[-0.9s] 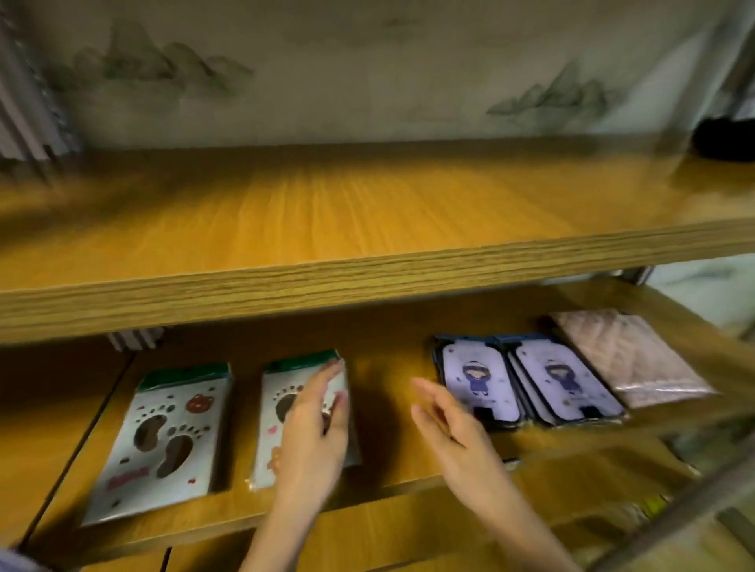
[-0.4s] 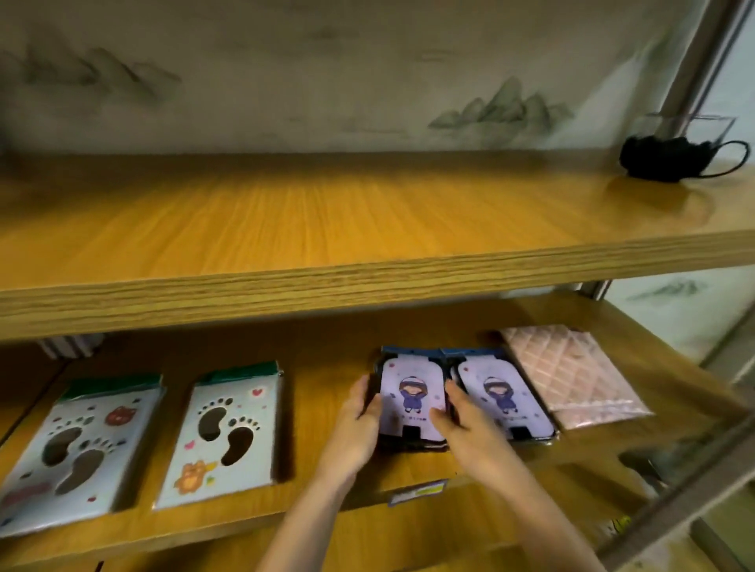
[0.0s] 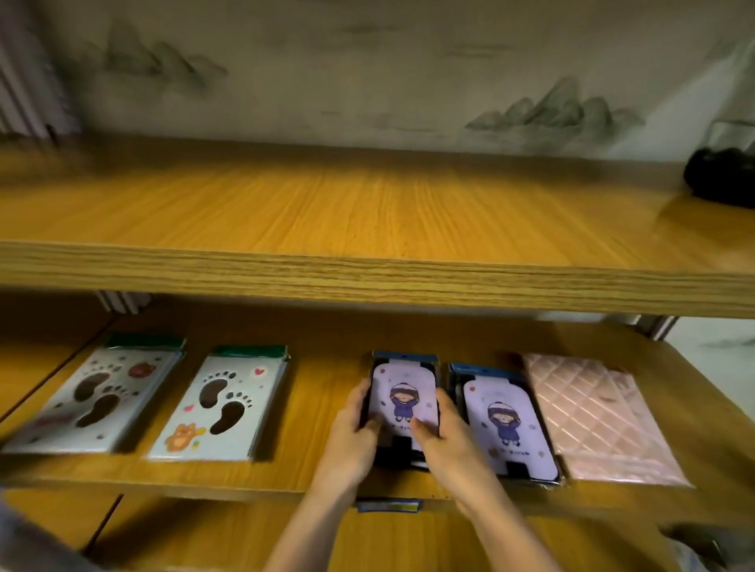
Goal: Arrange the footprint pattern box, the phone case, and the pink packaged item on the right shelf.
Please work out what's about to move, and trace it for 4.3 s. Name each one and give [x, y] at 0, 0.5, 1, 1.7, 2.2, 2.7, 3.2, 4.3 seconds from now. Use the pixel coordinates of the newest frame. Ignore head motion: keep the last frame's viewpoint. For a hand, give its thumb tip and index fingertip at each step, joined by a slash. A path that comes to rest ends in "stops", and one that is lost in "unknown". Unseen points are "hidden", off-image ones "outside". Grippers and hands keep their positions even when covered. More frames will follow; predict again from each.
purple cartoon phone case pack: [403, 405] [351, 405] stops
purple cartoon phone case pack: [505, 425] [505, 425] [505, 425] [501, 423] [467, 411] [448, 409] [457, 410] [457, 410]
pink quilted package with red header: [590, 416] [590, 416] [590, 416] [590, 416] [590, 416] [590, 416] [586, 398] [648, 416]
left hand: [380, 412]/[376, 373] [327, 415]/[326, 374] [422, 412]/[428, 368] [476, 419]/[471, 379] [451, 415]/[445, 376] [435, 410]/[423, 364] [600, 401]/[583, 388] [661, 422]/[640, 377]
right hand: [409, 411]/[433, 377] [370, 424]/[375, 379] [530, 430]/[522, 398] [517, 429]/[526, 394] [495, 427]/[500, 381] [484, 422]/[484, 375] [649, 411]/[640, 396] [676, 425]/[667, 385]

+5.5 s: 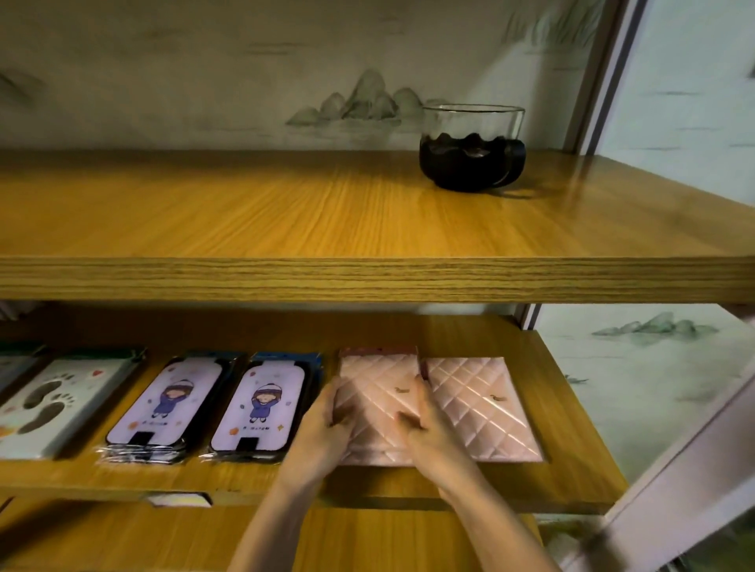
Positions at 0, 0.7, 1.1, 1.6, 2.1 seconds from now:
pink quilted package: [481, 408] [481, 408] [498, 415] [494, 419] [443, 449]
left hand: [358, 407]/[352, 370] [370, 434]/[365, 370] [480, 432]/[466, 373] [465, 434]/[468, 376] [231, 427]/[254, 385]
right hand: [393, 406]/[412, 363] [398, 427]/[420, 372] [523, 413]/[530, 383] [505, 411]/[518, 373] [429, 447]/[417, 389]

